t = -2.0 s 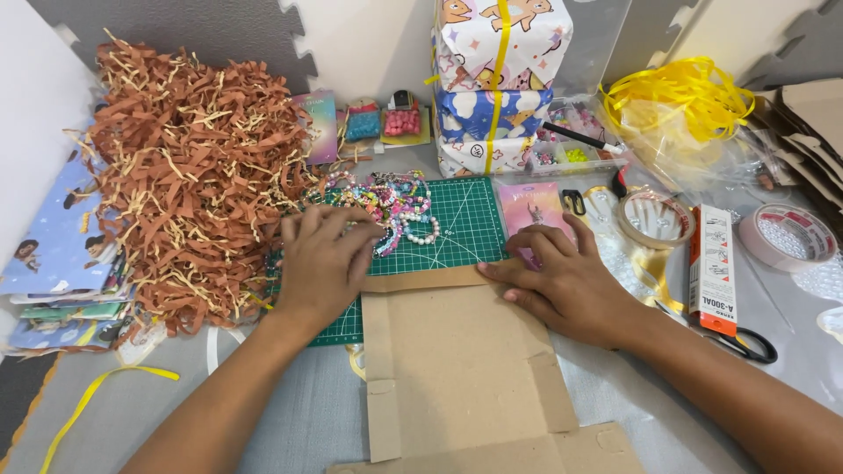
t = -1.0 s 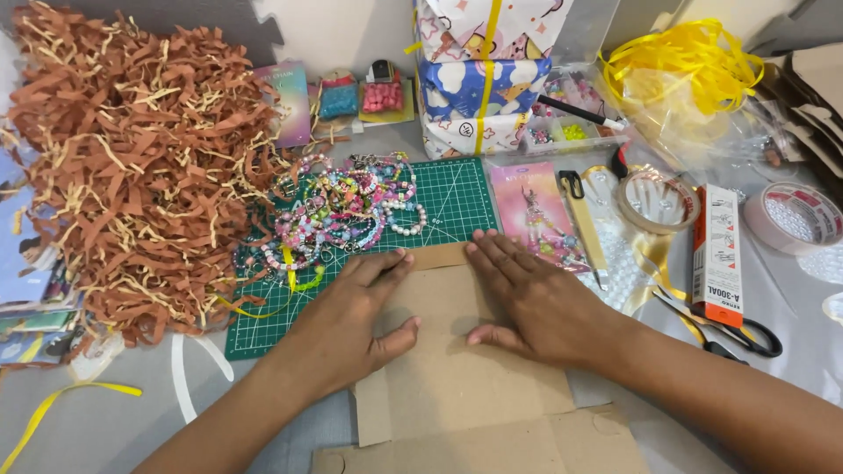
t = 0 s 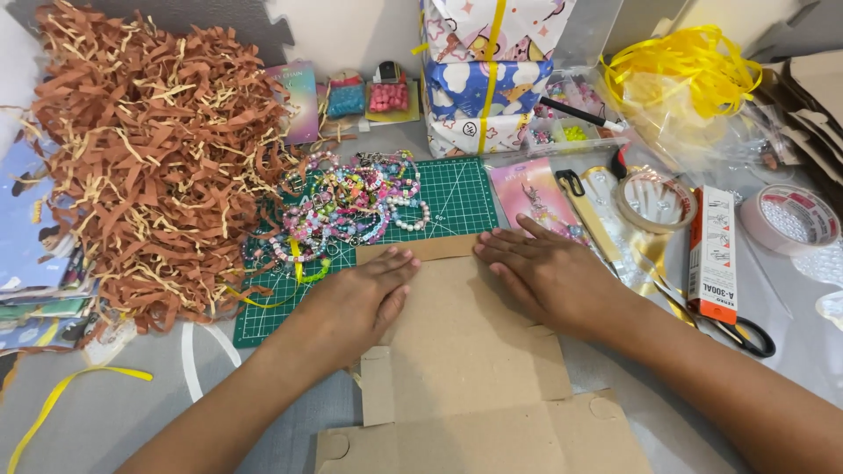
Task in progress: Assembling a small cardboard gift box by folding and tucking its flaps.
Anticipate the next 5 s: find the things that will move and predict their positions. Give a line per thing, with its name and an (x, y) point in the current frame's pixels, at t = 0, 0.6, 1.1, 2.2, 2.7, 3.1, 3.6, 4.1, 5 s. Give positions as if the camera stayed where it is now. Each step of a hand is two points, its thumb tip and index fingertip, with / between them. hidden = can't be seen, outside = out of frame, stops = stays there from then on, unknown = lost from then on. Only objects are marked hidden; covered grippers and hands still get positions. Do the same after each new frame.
brown cardboard box blank: (466, 377) (464, 385) (465, 381) (448, 378) (506, 355) (527, 299) (523, 293) (523, 277) (524, 277)
left hand: (406, 286)/(418, 268) (426, 291)/(436, 264) (420, 288)/(431, 262) (351, 241)/(355, 236) (295, 278)/(316, 236) (341, 356)/(357, 284) (368, 346)/(363, 335) (370, 362)/(361, 356) (359, 348)/(364, 335)
right hand: (490, 268)/(479, 256) (462, 287)/(441, 250) (466, 264)/(454, 248) (518, 352)/(558, 348) (517, 237)/(513, 231) (468, 207)/(463, 187) (443, 384)/(445, 345) (450, 342)/(442, 328) (463, 343)/(429, 341)

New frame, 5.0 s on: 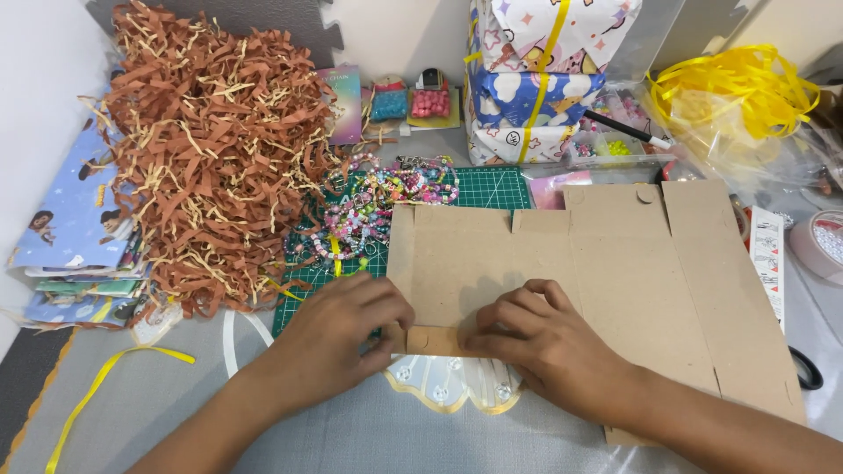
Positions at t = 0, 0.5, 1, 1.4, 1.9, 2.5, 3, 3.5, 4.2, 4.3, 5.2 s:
brown cardboard box blank: (564, 287) (564, 284) (560, 283) (565, 285) (562, 283) (564, 281) (564, 288) (564, 319) (559, 322) (559, 321) (553, 327)
left hand: (395, 346)/(401, 333) (403, 377)/(434, 346) (388, 397)/(429, 348) (418, 378)/(425, 358) (457, 394)/(466, 353) (398, 354)/(455, 348) (399, 310)/(419, 280) (382, 357)/(383, 272) (391, 292)/(392, 250) (389, 292)/(404, 268) (435, 341)/(435, 283)
right hand: (497, 348)/(464, 344) (473, 376)/(441, 354) (550, 374)/(494, 372) (548, 398)/(526, 354) (547, 346)/(543, 334) (560, 345)/(553, 359) (570, 347)/(550, 365) (540, 256)/(531, 219) (523, 286)/(523, 281) (520, 282)/(521, 278) (501, 304)/(472, 271)

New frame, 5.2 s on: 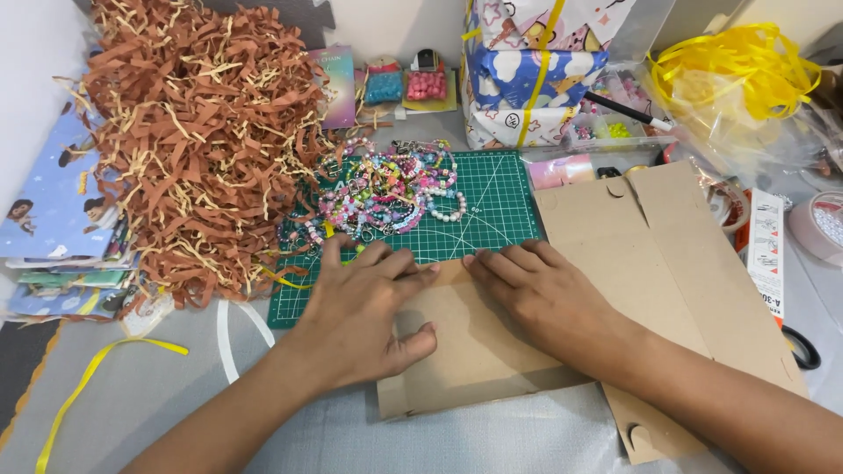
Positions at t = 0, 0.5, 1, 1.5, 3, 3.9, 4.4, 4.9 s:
left hand: (434, 329)/(433, 271) (384, 304)/(382, 258) (377, 304)/(393, 272) (380, 317)/(388, 251) (430, 334)/(414, 273) (546, 301)/(522, 243) (530, 318)/(511, 254) (455, 259)/(467, 251)
right hand: (500, 291)/(471, 259) (505, 291)/(474, 261) (506, 293)/(478, 273) (509, 294)/(474, 264) (526, 300)/(476, 268) (522, 289)/(520, 274) (585, 250)/(554, 268) (653, 201)/(654, 152)

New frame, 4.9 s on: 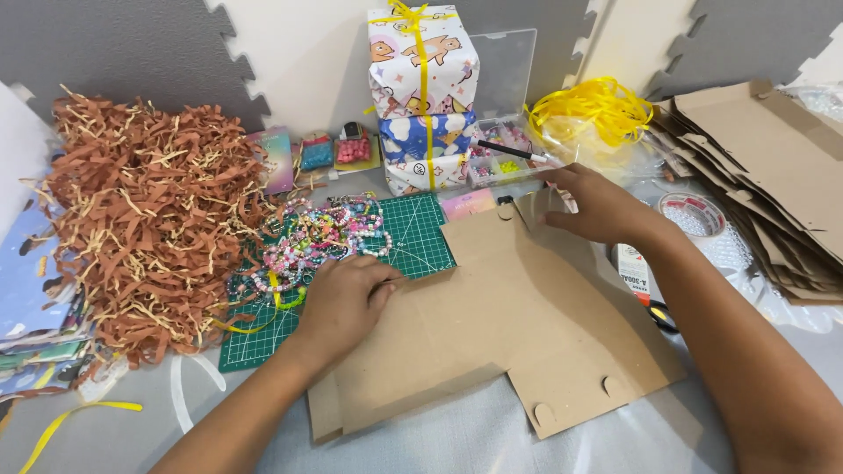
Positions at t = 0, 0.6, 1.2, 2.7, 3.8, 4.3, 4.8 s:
brown cardboard box blank: (477, 319) (383, 353) (380, 350) (378, 361) (378, 367) stops
left hand: (390, 287)/(401, 280) (283, 299)/(301, 292) (364, 314)/(374, 300) (398, 311)/(396, 309) (383, 300)/(400, 289) (384, 325)/(392, 299) (381, 339)/(386, 302)
right hand: (544, 217)/(539, 180) (507, 261)/(495, 219) (499, 245)/(489, 210) (476, 274)/(471, 274) (448, 292)/(426, 274) (459, 300)/(447, 288) (461, 328)/(447, 286)

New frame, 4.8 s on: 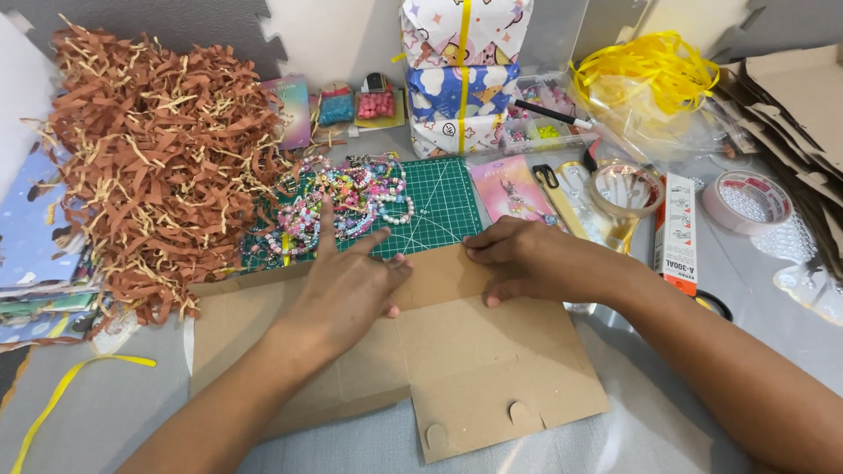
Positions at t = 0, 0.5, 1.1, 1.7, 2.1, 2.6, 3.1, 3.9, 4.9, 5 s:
brown cardboard box blank: (393, 340) (395, 343) (385, 342) (389, 327) (385, 324) (385, 323) (384, 324) (382, 324) (389, 315) (389, 314)
left hand: (399, 311)/(405, 273) (421, 348)/(429, 296) (435, 454)/(429, 407) (429, 348)/(416, 349) (420, 325)/(428, 319) (449, 374)/(429, 342) (432, 388)/(422, 333) (433, 391)/(420, 332) (502, 435)/(521, 346) (502, 434)/(518, 346)
right hand: (485, 305)/(471, 259) (497, 316)/(471, 260) outside/(486, 354) (492, 351)/(515, 326) (487, 338)/(506, 323) (493, 333)/(497, 338) (487, 369)/(495, 321) (582, 444)/(532, 359) (524, 359)/(532, 264) (525, 359)/(540, 263)

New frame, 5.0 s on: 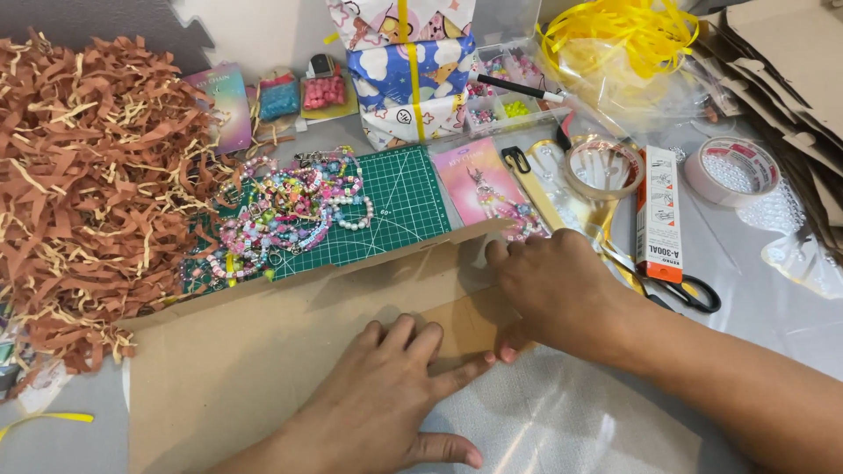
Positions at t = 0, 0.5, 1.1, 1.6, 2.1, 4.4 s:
brown cardboard box blank: (353, 332) (356, 332) (342, 335) (343, 348) (332, 424) (415, 306)
left hand: (481, 462)/(495, 358) (474, 454)/(492, 359) (434, 457)/(467, 356) outside/(251, 418) outside (319, 396)/(302, 420)
right hand: (507, 361)/(515, 258) (516, 352)/(525, 294) (527, 328)/(540, 287) (490, 257)/(476, 212) (571, 303)/(579, 300) outside/(495, 441)

